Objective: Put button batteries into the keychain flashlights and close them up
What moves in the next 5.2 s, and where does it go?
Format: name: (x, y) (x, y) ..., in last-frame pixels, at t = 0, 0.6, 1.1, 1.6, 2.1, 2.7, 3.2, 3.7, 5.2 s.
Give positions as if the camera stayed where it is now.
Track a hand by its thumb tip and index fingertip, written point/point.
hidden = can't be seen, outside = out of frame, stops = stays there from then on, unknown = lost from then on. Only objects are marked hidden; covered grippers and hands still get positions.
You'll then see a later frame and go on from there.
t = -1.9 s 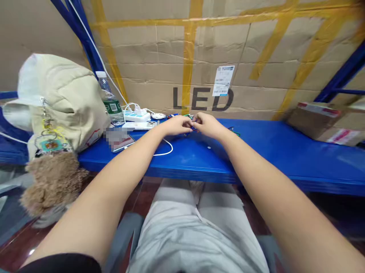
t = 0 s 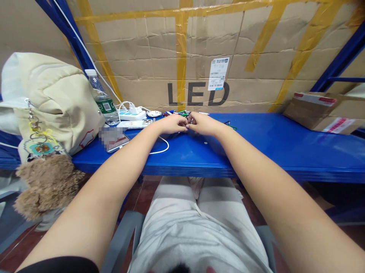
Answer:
right hand: (188, 127)/(189, 125) (188, 129)/(190, 128) (188, 130)/(190, 129) (188, 131)/(190, 129) (187, 131)/(189, 128) (187, 131)/(189, 129) (187, 131)/(188, 129) (187, 132)/(187, 129) (190, 132)/(191, 133)

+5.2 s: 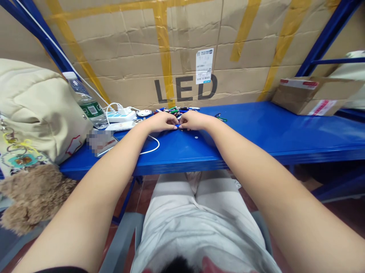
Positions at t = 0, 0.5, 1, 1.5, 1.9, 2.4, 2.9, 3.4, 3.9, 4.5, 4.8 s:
blue keychain flashlight: (178, 126) (178, 123) (175, 122) (176, 123) (176, 119) (176, 116) (180, 116) (176, 120) (175, 121) (174, 115) (189, 108)
silver button battery: hidden (181, 130) (181, 131) (179, 121) hidden hidden hidden hidden hidden hidden hidden
left hand: (177, 128)/(178, 127) (177, 127)/(179, 122) (172, 126)/(176, 123) (173, 126)/(177, 122) (175, 125)/(177, 120) (172, 122)/(175, 117) (173, 118)/(173, 113) (170, 114)/(169, 109) (171, 116)/(171, 111) (174, 121)/(176, 116) (173, 119)/(174, 113)
right hand: (180, 129)/(182, 129) (186, 117)/(181, 119) (181, 131)/(183, 130) (180, 120)/(179, 123) (178, 115)/(179, 118) (181, 113)/(177, 114) (184, 117)/(182, 118) (177, 123)/(176, 125) (176, 124)/(177, 127) (175, 115)/(175, 115) (191, 108)/(189, 107)

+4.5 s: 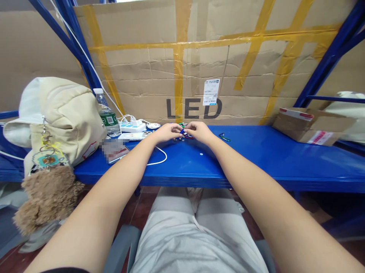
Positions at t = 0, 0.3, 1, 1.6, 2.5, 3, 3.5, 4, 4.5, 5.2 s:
blue keychain flashlight: (183, 131) (197, 126) (215, 139) (214, 140) hidden hidden hidden hidden hidden hidden
left hand: (183, 136)/(184, 132) (182, 134)/(182, 129) (182, 137)/(183, 131) (183, 137)/(184, 133) (188, 138)/(185, 134) (187, 138)/(185, 134) (187, 138)/(185, 134) (186, 138)/(186, 134) (195, 135)/(195, 131) (194, 131)/(193, 127)
right hand: (184, 131)/(183, 131) (198, 126)/(196, 125) (214, 140)/(216, 141) (224, 151)/(223, 151) (204, 143)/(203, 142) (206, 142)/(206, 143) (205, 142)/(208, 143) (208, 138)/(204, 137) (191, 126)/(190, 124) (194, 124)/(192, 124)

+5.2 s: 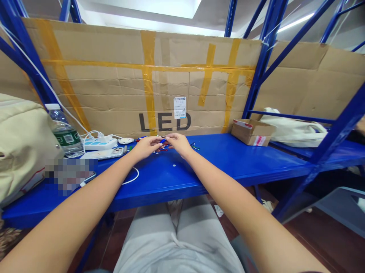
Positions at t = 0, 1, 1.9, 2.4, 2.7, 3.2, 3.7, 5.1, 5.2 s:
blue keychain flashlight: (163, 141) (163, 145) (163, 142) (164, 142) (163, 142) (163, 143) (162, 144) (169, 146) (169, 145)
right hand: (166, 138)/(164, 138) (164, 144)/(166, 146) (164, 139)/(168, 147) (165, 138)/(168, 147) (164, 141)/(166, 147) (165, 138)/(165, 148) (163, 145)/(165, 150) (169, 149)/(174, 150) (169, 150)/(174, 151)

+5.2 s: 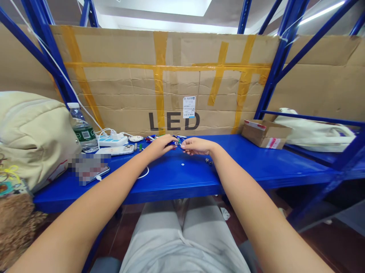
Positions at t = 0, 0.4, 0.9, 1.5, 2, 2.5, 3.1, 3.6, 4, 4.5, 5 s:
left hand: (175, 145)/(178, 144) (174, 142)/(169, 146) (174, 148)/(171, 151) (167, 137)/(168, 135) (154, 133)/(156, 128) (147, 148)/(147, 143) (157, 144)/(157, 145) (163, 145)/(162, 147) (163, 146)/(162, 149) (161, 146)/(158, 149) (161, 151)/(156, 153)
right hand: (179, 148)/(183, 149) (175, 148)/(175, 149) (176, 142)/(177, 145) (175, 143)/(176, 148) (176, 145)/(174, 145) (176, 147)/(175, 146) (174, 153)/(173, 154) (174, 152)/(172, 153) (172, 150)/(165, 143) (170, 149)/(168, 149) (167, 153)/(166, 152)

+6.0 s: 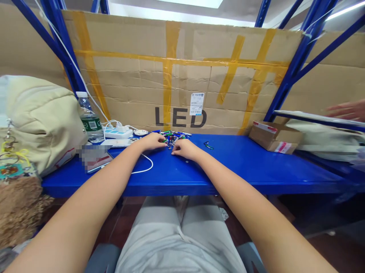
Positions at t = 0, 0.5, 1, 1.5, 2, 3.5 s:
left hand: (167, 145)/(160, 146) (167, 148)/(161, 149) (173, 149)/(172, 148) (172, 148)/(173, 148) (167, 146)/(165, 146) (170, 149)/(170, 148)
right hand: (173, 153)/(173, 154) (175, 153)/(170, 148) (174, 142)/(173, 139) (173, 142)/(172, 139) (171, 149)/(169, 150) (182, 155)/(181, 154)

